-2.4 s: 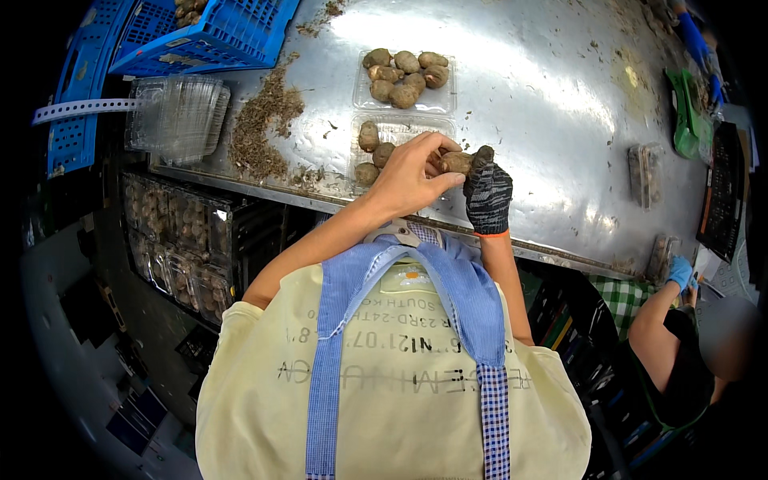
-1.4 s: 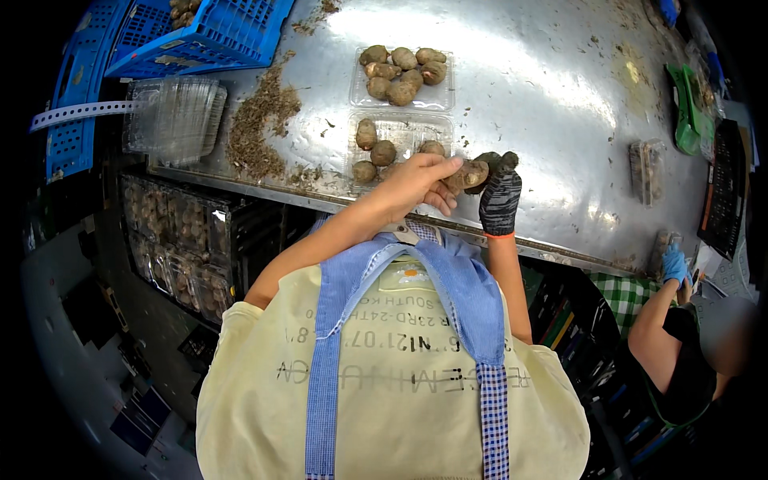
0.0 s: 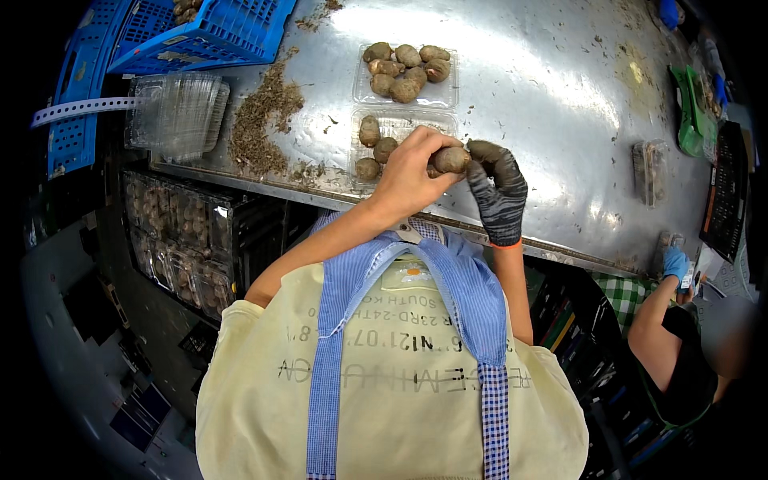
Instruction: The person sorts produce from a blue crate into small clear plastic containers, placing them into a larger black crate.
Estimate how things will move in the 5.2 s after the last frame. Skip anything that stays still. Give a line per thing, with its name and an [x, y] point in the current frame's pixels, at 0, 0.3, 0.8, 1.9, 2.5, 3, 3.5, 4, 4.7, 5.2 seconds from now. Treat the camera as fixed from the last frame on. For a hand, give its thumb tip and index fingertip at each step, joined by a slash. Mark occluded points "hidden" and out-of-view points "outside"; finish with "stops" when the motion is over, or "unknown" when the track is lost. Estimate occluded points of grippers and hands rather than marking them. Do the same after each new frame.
elongated brown taro root: [451, 160] [457, 167] [459, 149] [440, 90] stops
round brown taro root: hidden hidden hidden [449, 139] [458, 174] [383, 76] [397, 69] stops
small brown taro root: hidden hidden hidden [432, 175] [432, 175] [432, 175] [432, 175] [443, 149] [434, 143] [420, 167]
left hand: [455, 175]/[456, 147] [461, 183]/[463, 153] [462, 169]/[457, 134] [437, 126]/[457, 129] [453, 146]/[456, 192] [400, 83]/[387, 75] [421, 114]/[417, 91] [439, 157]/[450, 131] [436, 154]/[447, 128] [414, 179]/[428, 149]
right hand: [475, 162]/[473, 147] [485, 160]/[482, 149] [487, 156]/[480, 160] [489, 158]/[475, 164] [480, 160]/[477, 156] [522, 153]/[504, 184] [503, 154]/[488, 183] [502, 155]/[486, 176] [478, 157]/[471, 168] [447, 158]/[446, 158]

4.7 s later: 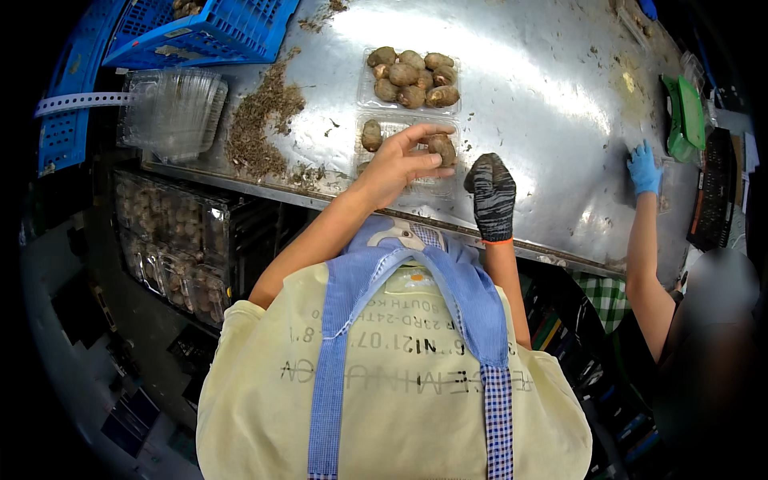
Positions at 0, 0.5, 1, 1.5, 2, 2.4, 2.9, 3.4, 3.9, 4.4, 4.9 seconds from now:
small brown taro root: [440, 150] [425, 173] [427, 177] [435, 83] stops
oval brown taro root: hidden hidden hidden hidden [403, 173] [447, 158] [463, 170] [462, 171] [432, 104] stops
dark round taro root: [388, 154] [388, 154] [388, 154] [388, 154] [388, 154] [388, 154] [388, 154] [388, 154] [389, 153] [389, 153] [434, 154]
left hand: [442, 160]/[452, 135] [420, 184]/[434, 156] [416, 159]/[439, 168] [436, 92]/[431, 69] [404, 181]/[410, 159] [446, 153]/[448, 140] [458, 157]/[470, 172] [453, 157]/[463, 180] [433, 116]/[423, 92] [390, 169]/[381, 142] [434, 165]/[438, 136]
right hand: [479, 163]/[472, 174] [452, 165]/[449, 164] [454, 178]/[449, 174] [504, 152]/[490, 168] [505, 152]/[495, 169] [503, 159]/[487, 171] [479, 165]/[469, 163] [483, 157]/[469, 172] [493, 166]/[481, 179] [485, 163]/[477, 171] [483, 162]/[470, 172]

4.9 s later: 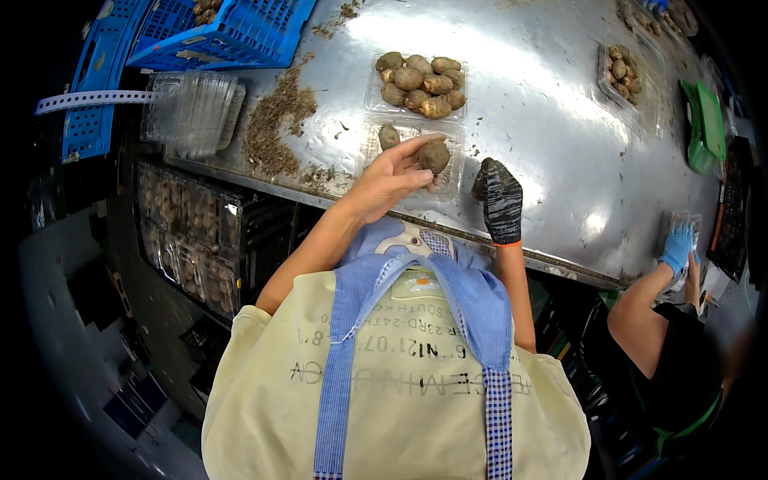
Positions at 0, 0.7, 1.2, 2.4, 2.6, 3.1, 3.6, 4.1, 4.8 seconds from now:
dark round taro root: [433, 156] [460, 182] [444, 154] [370, 74] [374, 68] stops
oblong gray-brown taro root: [389, 138] [389, 138] [389, 138] [389, 138] [389, 138] [390, 142] [399, 131] [425, 155] [460, 165]
left hand: [433, 167]/[440, 139] [451, 199]/[463, 165] [441, 168]/[445, 142] [374, 73]/[362, 64] [373, 72]/[361, 61] [381, 143]/[392, 128] [390, 123]/[404, 114] [413, 144]/[428, 146] [450, 155]/[462, 155]
right hand: [489, 167]/[477, 177] [471, 188]/[471, 175] [493, 181]/[487, 179] [487, 175]/[490, 166] [487, 177]/[490, 168] [482, 169]/[483, 160] [483, 173]/[485, 164] [454, 172]/[449, 164] [478, 180]/[473, 174]

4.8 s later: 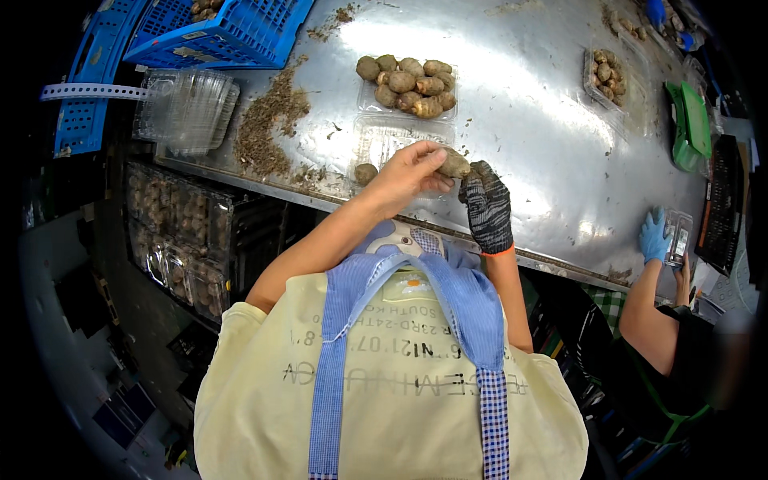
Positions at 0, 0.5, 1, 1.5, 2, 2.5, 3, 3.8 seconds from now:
clear plastic clamshell container: [404, 121] [404, 121] [404, 121] [404, 121] [407, 118] [405, 178] [429, 178] [625, 181]
oblong gray-brown taro root: [451, 163] [396, 155] [395, 167] [395, 167] hidden hidden hidden hidden
small round taro root: [366, 174] [379, 161] [391, 149] [405, 168] hidden hidden hidden hidden
left hand: [442, 153]/[453, 154] [375, 167]/[380, 147] [387, 146]/[394, 145] [364, 99]/[348, 86] [347, 61]/[368, 70] [336, 147]/[358, 146] [391, 162]/[390, 133] [432, 158]/[433, 149]
right hand: [469, 178]/[464, 173] [499, 178]/[495, 176] [492, 178]/[491, 181] [484, 138]/[488, 125] [465, 77]/[455, 83] [456, 176]/[460, 167] [468, 192]/[468, 172] [619, 212]/[621, 201]

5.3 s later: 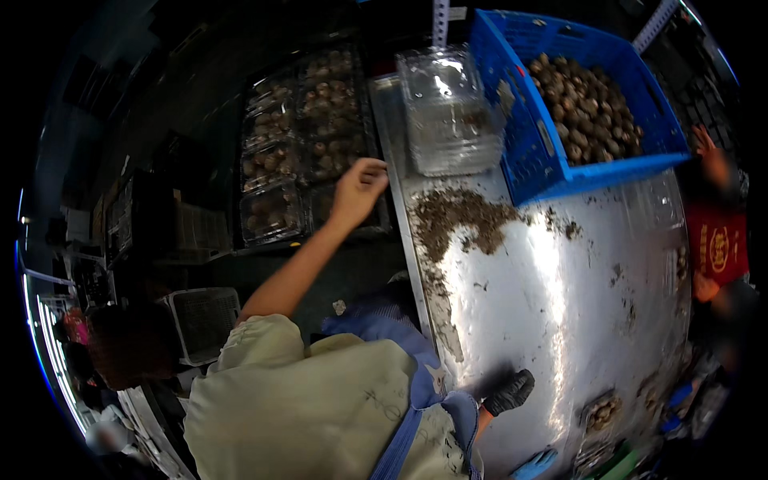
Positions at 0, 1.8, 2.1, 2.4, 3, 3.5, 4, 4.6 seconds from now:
clear plastic clamshell container of taro: hidden [350, 146] [426, 217] [471, 321] [470, 362] [465, 364] [506, 341] [470, 360]
left hand: [387, 183]/[386, 170] [313, 149]/[322, 143] [390, 198]/[406, 180] [482, 308]/[490, 299] [493, 340]/[499, 333] [494, 350]/[499, 343] [494, 326]/[495, 313] [505, 315]/[506, 325]
right hand: [541, 444]/[551, 439] [467, 384]/[458, 386] [498, 302]/[492, 293] [524, 328]/[526, 304] [493, 367]/[514, 367] [485, 366]/[497, 363] [499, 381]/[503, 376] [489, 348]/[495, 354]

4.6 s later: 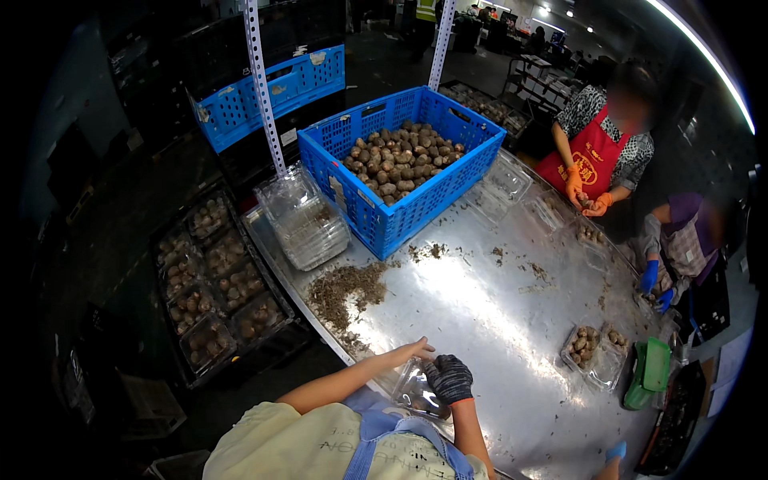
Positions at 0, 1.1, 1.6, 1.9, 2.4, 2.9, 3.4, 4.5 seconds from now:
clear plastic clamshell container of taro: [421, 386] [439, 373] [439, 380] [443, 383] [449, 382] [438, 385] [440, 378] [440, 378]
knobby light brown taro root: hidden hidden [421, 376] [419, 376] [427, 363] [412, 367] [407, 370] [402, 369]
left hand: [423, 338]/[434, 347] [419, 351]/[424, 347] [409, 412]/[409, 403] [425, 387]/[423, 381] [441, 370]/[443, 359] [418, 362]/[419, 359] [406, 356]/[414, 363] [402, 346]/[413, 361]
right hand: [425, 366]/[437, 369] [475, 411]/[481, 413] [457, 385]/[465, 370] [445, 406]/[459, 374] [447, 388]/[467, 369] [474, 372]/[480, 367] [409, 374]/[417, 362] [411, 371]/[416, 349]

